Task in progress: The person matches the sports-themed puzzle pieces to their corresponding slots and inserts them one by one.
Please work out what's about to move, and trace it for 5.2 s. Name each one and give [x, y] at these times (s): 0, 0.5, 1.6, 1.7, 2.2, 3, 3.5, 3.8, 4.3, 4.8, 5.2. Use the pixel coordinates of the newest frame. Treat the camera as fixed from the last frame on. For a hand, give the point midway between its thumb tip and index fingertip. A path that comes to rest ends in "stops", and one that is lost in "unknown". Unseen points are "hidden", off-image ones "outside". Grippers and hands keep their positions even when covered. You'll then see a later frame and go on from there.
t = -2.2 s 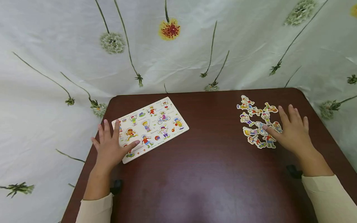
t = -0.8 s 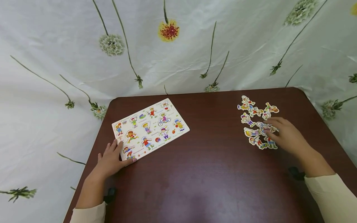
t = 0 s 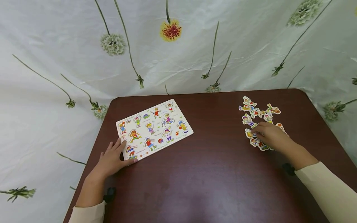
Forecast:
wooden sports puzzle board: [155, 129] [173, 129] [209, 130] [212, 130] stops
golfer puzzle piece: [252, 133] [249, 130] [212, 128] [210, 128] stops
left hand: [125, 149] [141, 145] unknown
right hand: [246, 133] [242, 132] [205, 129] [203, 129] [199, 128] [201, 126] [226, 117] [244, 120] [250, 136] [248, 142] [249, 141]

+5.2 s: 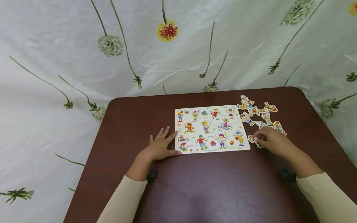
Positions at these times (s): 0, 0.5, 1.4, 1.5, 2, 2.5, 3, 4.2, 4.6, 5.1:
skateboarder puzzle piece: [255, 141] [234, 140] [185, 143] stops
roller skater puzzle piece: [270, 140] [270, 140] [270, 140] [270, 140] [270, 140] [270, 140] [270, 140] [270, 142] [269, 141] [237, 139]
right hand: [247, 139] [226, 138] [178, 140] [177, 140] [175, 141] [175, 138] [201, 124] [260, 140] [258, 140] [228, 138]

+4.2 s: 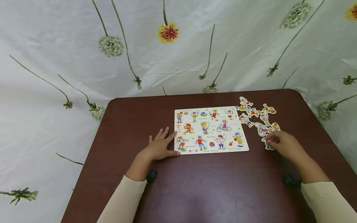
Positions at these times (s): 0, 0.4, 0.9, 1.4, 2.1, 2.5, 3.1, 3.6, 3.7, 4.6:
roller skater puzzle piece: [268, 143] [268, 142] [236, 140] [203, 143] stops
right hand: [259, 141] [257, 141] [227, 139] [197, 142] [192, 144] [193, 143] [209, 128] [239, 123] [243, 124] [255, 128]

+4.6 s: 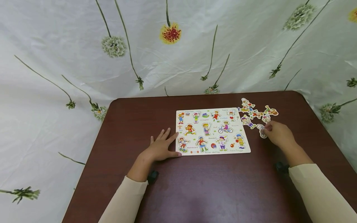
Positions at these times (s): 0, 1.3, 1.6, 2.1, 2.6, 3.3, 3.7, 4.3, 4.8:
cyclist puzzle piece: [264, 131] [227, 127] stops
right hand: [257, 129] [222, 125] [217, 126] [217, 128] [218, 125] [253, 117] [267, 123] [272, 131] [272, 131]

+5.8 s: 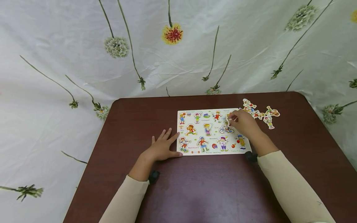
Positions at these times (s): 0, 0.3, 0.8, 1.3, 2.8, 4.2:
basketball player puzzle piece: [229, 120] [207, 119] [183, 117] stops
right hand: [222, 120] [199, 119] [177, 118] [175, 119] [203, 108] [240, 122]

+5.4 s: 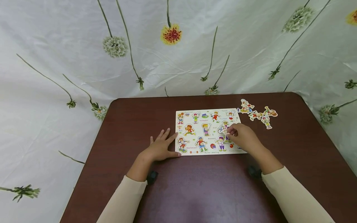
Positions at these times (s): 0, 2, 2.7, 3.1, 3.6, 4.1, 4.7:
baseball player puzzle piece: [229, 134] [221, 143] stops
green-shirted child puzzle piece: [267, 122] [267, 122] [267, 122] [266, 122] [266, 121] [256, 119] [232, 116]
right hand: [220, 134] [242, 117] [257, 120] [258, 121] [259, 120] [249, 118] [226, 115]

